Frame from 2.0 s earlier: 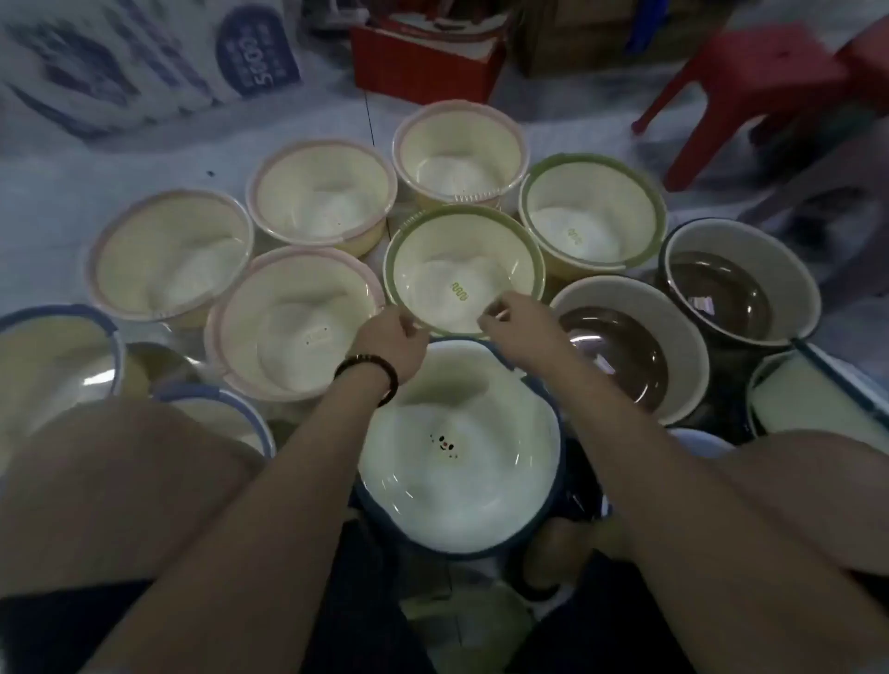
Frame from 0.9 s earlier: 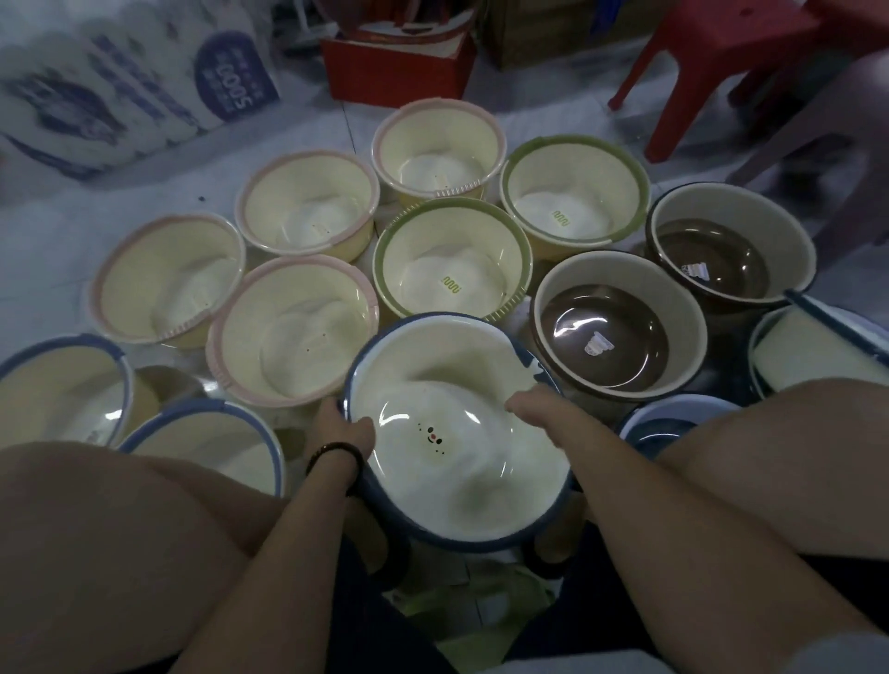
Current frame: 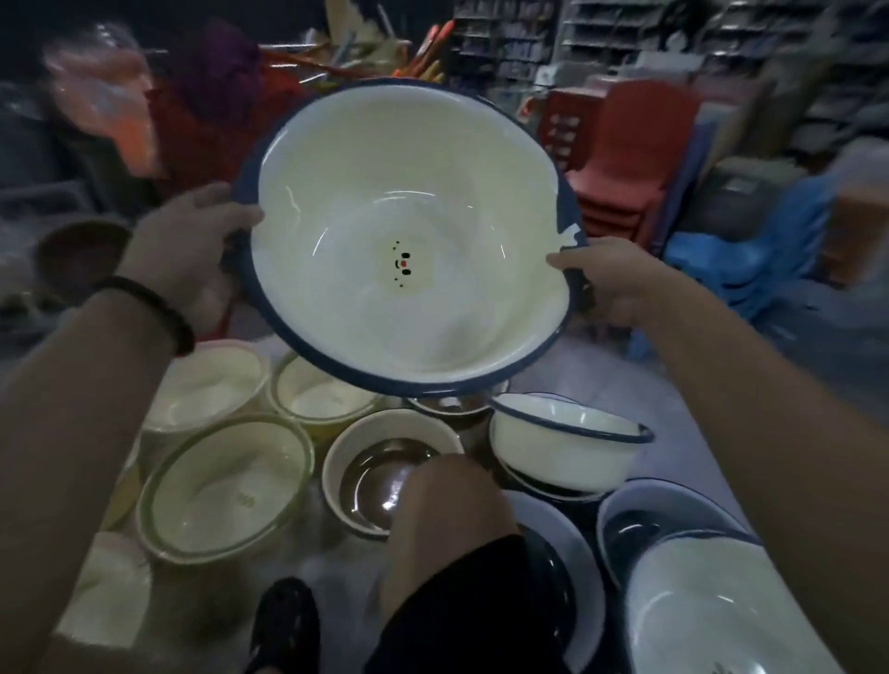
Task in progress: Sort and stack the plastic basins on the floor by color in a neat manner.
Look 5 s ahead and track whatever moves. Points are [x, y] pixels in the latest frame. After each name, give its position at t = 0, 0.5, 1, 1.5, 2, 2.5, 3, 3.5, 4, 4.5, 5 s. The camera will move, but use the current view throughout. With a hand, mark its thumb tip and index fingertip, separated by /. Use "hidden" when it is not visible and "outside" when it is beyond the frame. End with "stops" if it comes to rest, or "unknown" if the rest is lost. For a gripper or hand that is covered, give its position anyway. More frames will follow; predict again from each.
cream basin with navy rim: [408, 239] [570, 275] [576, 350] [569, 384] [568, 393] [644, 380] outside outside outside outside [797, 531]
cream basin with navy rim: [567, 441] [567, 441] [567, 441] [567, 441] [555, 463] [606, 468] hidden hidden hidden hidden hidden
left hand: [268, 215]/[269, 201] [530, 328]/[504, 315] [537, 377]/[524, 373] [540, 396]/[517, 394] [532, 419]/[516, 419] [566, 392]/[562, 391] [747, 489]/[714, 461] [681, 636]/[666, 569] [646, 658]/[651, 614] [652, 648]/[638, 607] [649, 531]/[628, 499]
right hand: [545, 268]/[545, 266] [659, 318]/[663, 325] [650, 379]/[651, 381] [647, 421]/[652, 427] [648, 440]/[648, 442] [753, 447]/[751, 447] outside outside outside outside [782, 640]/[785, 647]

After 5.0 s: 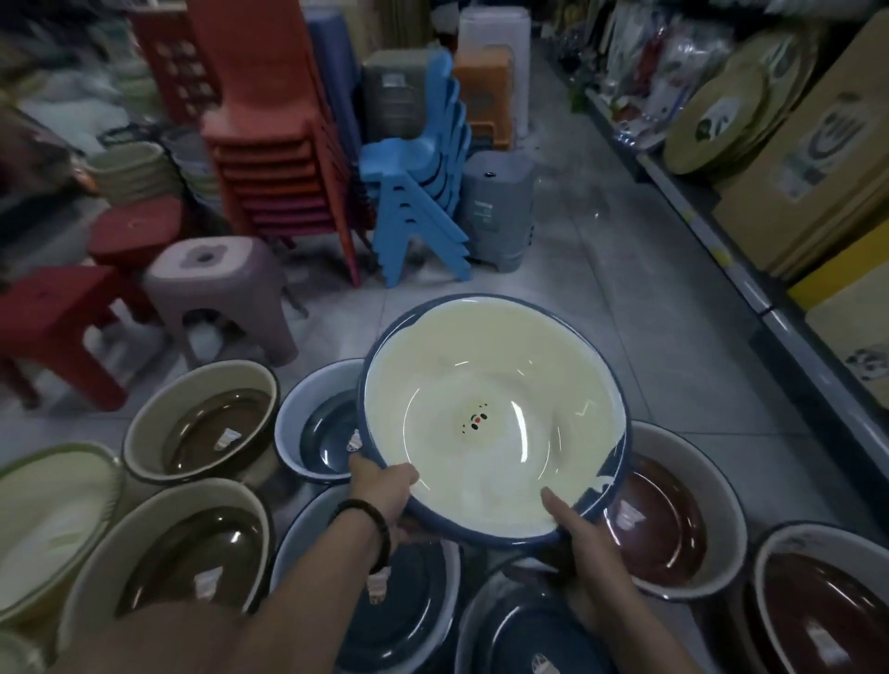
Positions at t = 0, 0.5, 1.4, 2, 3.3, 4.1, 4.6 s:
cream basin with navy rim: [493, 420] [422, 281] [407, 323] [362, 338] hidden hidden hidden
left hand: [415, 479]/[391, 457] [373, 424]/[371, 424] [332, 428]/[334, 440] [5, 571]/[13, 578] outside outside outside
right hand: [535, 496]/[546, 488] [454, 336]/[472, 337] [419, 360]/[433, 369] [191, 430]/[204, 438] outside outside outside

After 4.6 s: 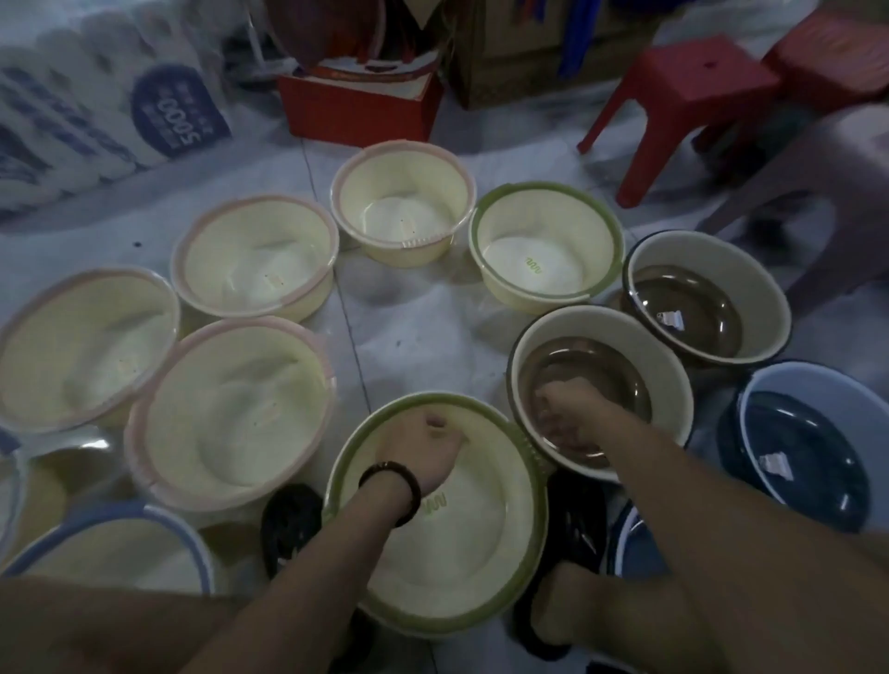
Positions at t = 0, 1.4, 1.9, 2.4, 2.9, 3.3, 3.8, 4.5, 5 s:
cream basin with green rim: [546, 246] [537, 165] [410, 441] [445, 525] [435, 510] [424, 493] stops
cream basin with pink rim: [231, 413] [231, 413] [231, 413] [231, 413] [231, 413] [231, 413] [231, 413] [255, 408] [268, 343]
left hand: [459, 430]/[444, 417] [362, 328]/[363, 338] [302, 528]/[300, 529] [375, 644]/[353, 629] [345, 573]/[332, 561] [335, 536]/[309, 511] [265, 465]/[264, 457] [190, 398]/[193, 405] [117, 416]/[53, 396]
right hand: [539, 399]/[536, 404] [627, 137]/[637, 132] [470, 357]/[473, 351] [505, 437]/[496, 424] [515, 444]/[509, 433] [517, 459]/[526, 453] [373, 413]/[374, 415] [303, 378]/[314, 387] [315, 305]/[310, 311]

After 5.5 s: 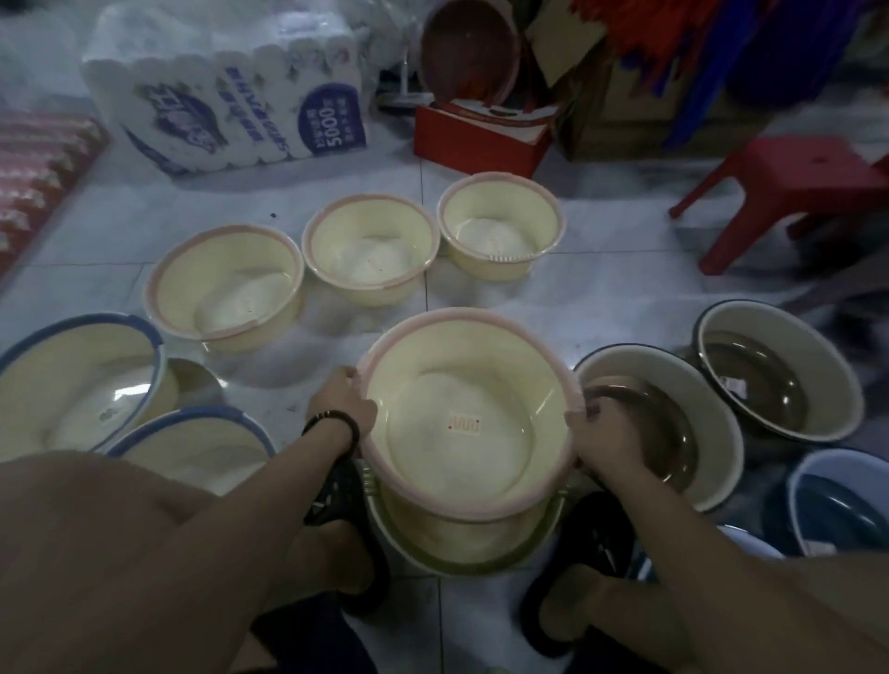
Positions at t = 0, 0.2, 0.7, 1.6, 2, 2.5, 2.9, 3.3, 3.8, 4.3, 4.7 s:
cream basin with pink rim: [468, 414] [466, 441] [465, 492] [427, 450] [427, 450] [427, 450] [427, 450] hidden hidden hidden hidden
cream basin with pink rim: [500, 224] [500, 224] [500, 224] [500, 224] [500, 220] [523, 221] [472, 288] [440, 401] [435, 410] [441, 424] [441, 424]
left hand: [363, 402]/[357, 374] [367, 442]/[362, 421] [373, 462]/[380, 457] [428, 273]/[430, 280] [417, 277]/[416, 280] [402, 266]/[403, 269] [361, 239]/[357, 243] [338, 390]/[334, 379] [359, 421]/[353, 406] [383, 353]/[368, 363] [362, 298]/[357, 289]
right hand: [568, 413]/[577, 414] [566, 462]/[577, 459] [564, 499]/[562, 502] [535, 275]/[534, 281] [509, 244]/[513, 254] [566, 222]/[569, 214] [575, 267]/[568, 255] [538, 382]/[536, 377] [530, 409]/[520, 396] [504, 367]/[507, 356] [415, 287]/[416, 283]

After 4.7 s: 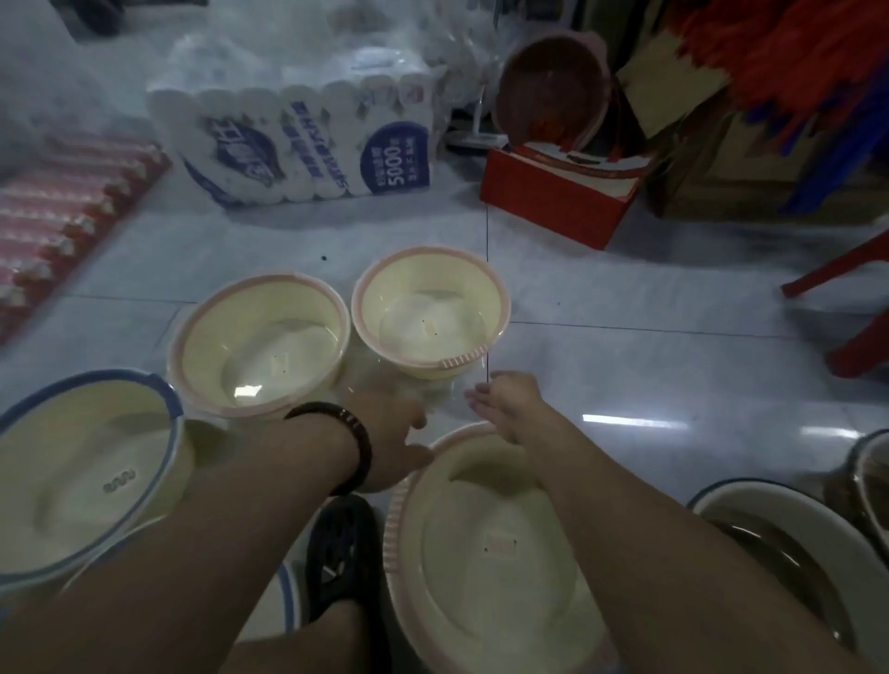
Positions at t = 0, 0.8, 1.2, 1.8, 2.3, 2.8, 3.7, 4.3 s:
cream basin with pink rim: [431, 311] [446, 298] [518, 428] [507, 553] [504, 550] [516, 546] stops
cream basin with pink rim: [260, 346] [260, 346] [260, 346] [260, 346] [260, 346] [260, 346] [295, 368] [532, 431]
left hand: [440, 452]/[429, 422] [387, 372]/[349, 377] [393, 419]/[384, 430] [416, 597]/[410, 595] [412, 581]/[408, 584] [264, 381]/[260, 372] [344, 387]/[338, 376] [631, 492]/[621, 434]
right hand: [491, 393]/[489, 383] [541, 301]/[539, 302] [676, 431]/[655, 429] [644, 572]/[635, 556] [629, 558]/[639, 559] [421, 449]/[415, 463] [380, 418]/[385, 409] [633, 446]/[641, 485]

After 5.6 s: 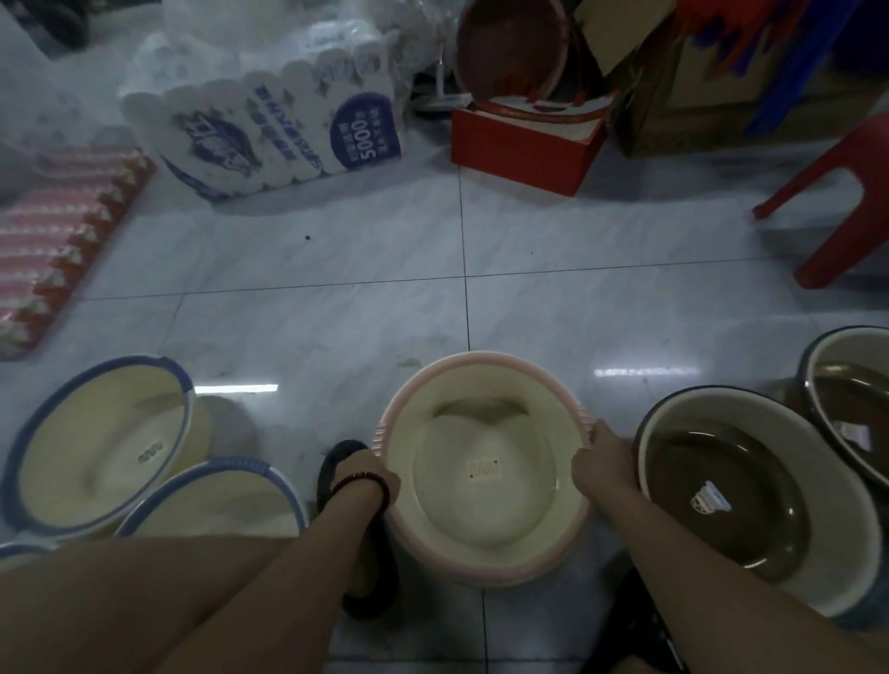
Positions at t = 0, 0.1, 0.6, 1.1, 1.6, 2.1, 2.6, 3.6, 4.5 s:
cream basin with pink rim: [485, 467] [460, 453] [460, 453] [460, 453] [460, 453] [460, 453] [460, 453] hidden hidden
cream basin with blue rim: [215, 503] [215, 503] [215, 503] [238, 561] [195, 556] [332, 255] [501, 408] [491, 435] [491, 435]
left hand: [387, 481]/[372, 478] [403, 448]/[375, 447] [89, 575]/[84, 588] outside [125, 671]/[121, 672] [109, 338]/[97, 334] [385, 422]/[376, 406] [396, 452]/[364, 433] [164, 490]/[150, 478]
right hand: [583, 458]/[589, 447] [566, 446]/[591, 422] [60, 473]/[108, 473] [119, 630]/[154, 600] [147, 528]/[188, 507] [442, 215]/[463, 225] [623, 405]/[628, 397] [576, 467]/[613, 420] [220, 426]/[215, 423]

